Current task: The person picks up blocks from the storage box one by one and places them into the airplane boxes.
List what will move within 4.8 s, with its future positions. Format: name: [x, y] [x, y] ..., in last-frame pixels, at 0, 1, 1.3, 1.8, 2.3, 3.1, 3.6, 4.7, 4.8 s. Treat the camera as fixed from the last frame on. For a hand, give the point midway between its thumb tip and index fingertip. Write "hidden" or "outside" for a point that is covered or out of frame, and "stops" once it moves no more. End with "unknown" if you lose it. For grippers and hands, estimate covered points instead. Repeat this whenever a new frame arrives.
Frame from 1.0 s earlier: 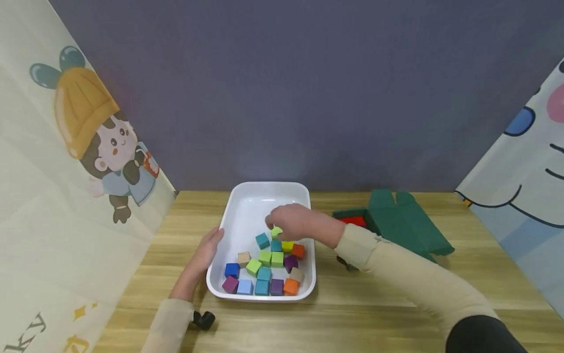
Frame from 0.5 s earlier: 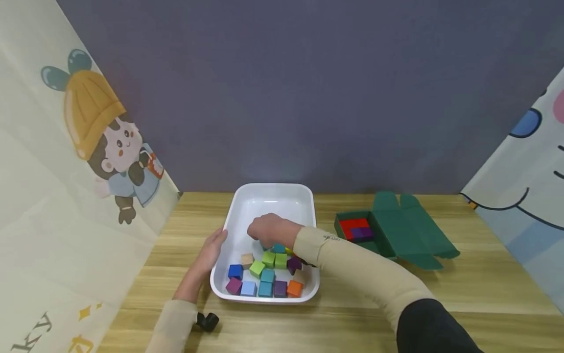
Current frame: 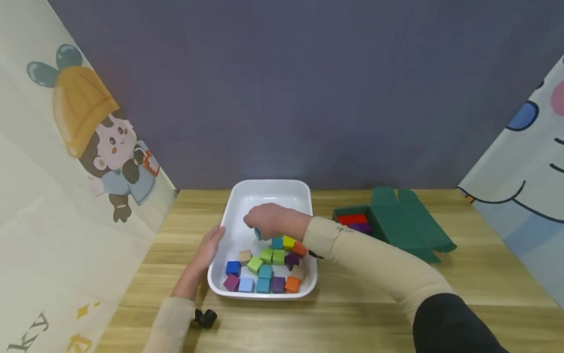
teal cube block: [257, 233] [349, 233] [350, 239] [346, 240] [345, 241] hidden hidden hidden hidden
right hand: [259, 237] [351, 236] [352, 241] [347, 238] [344, 238] [315, 239] [271, 249] stops

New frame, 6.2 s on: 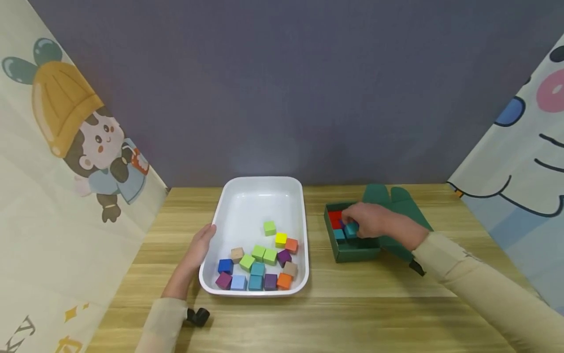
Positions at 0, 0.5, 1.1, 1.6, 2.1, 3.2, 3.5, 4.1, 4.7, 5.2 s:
teal cube block: [257, 269] [257, 269] [257, 269] [257, 269] [257, 269] [260, 263] [294, 243] [357, 224] [362, 228] [359, 230]
right hand: [356, 231] [353, 234] [352, 235] [298, 245] [256, 278] [262, 269] [297, 251] [360, 228] [367, 230] [363, 234]

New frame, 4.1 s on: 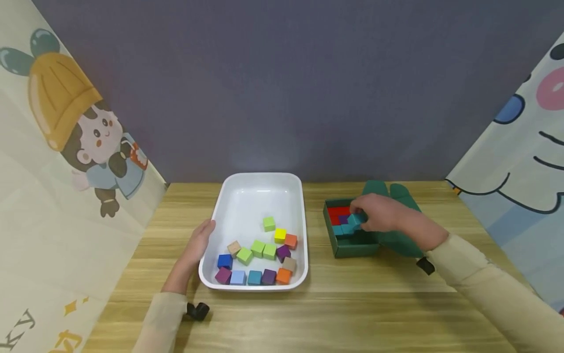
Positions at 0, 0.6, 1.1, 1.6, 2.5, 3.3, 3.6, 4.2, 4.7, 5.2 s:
lime green cube block: [257, 247] [257, 247] [257, 247] [257, 247] [257, 247] [256, 247] [255, 248] [317, 225] [345, 232] [342, 233]
right hand: [359, 224] [366, 227] [362, 230] [363, 233] [273, 241] [256, 250] [256, 247] [316, 230] [347, 234] [342, 236]

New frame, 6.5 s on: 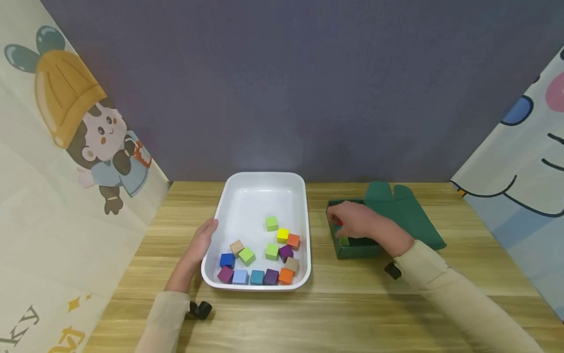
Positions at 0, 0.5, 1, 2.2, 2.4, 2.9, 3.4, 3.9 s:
lime green cube block: [271, 224] [271, 224] hidden [341, 225] [356, 232] [356, 237] stops
right hand: [334, 234] [273, 230] [270, 226] [341, 229] [357, 233] [361, 239] [362, 238] [351, 236]

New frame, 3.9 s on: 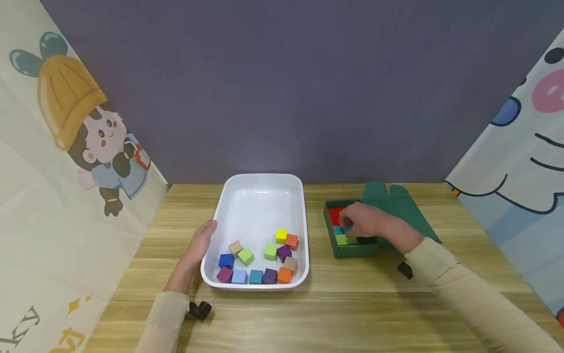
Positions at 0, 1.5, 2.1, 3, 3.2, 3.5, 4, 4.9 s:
lime green cube block: [271, 251] [266, 254] [266, 248] [358, 231] [360, 233] stops
right hand: [348, 235] [270, 257] [267, 252] [358, 235] [362, 236] [365, 236] [370, 236] [371, 235]

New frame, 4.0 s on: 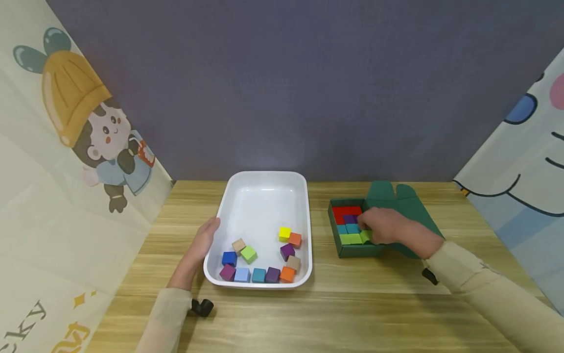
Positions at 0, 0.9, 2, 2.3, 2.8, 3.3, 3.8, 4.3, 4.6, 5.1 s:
plain wooden cube block: [239, 245] [239, 245] [239, 245] [239, 245] [239, 242] [240, 239] [310, 213] [339, 204] [336, 205] [335, 207]
right hand: [375, 237] [376, 236] [253, 240] [234, 249] [234, 253] [240, 243] [310, 218] [339, 207] stops

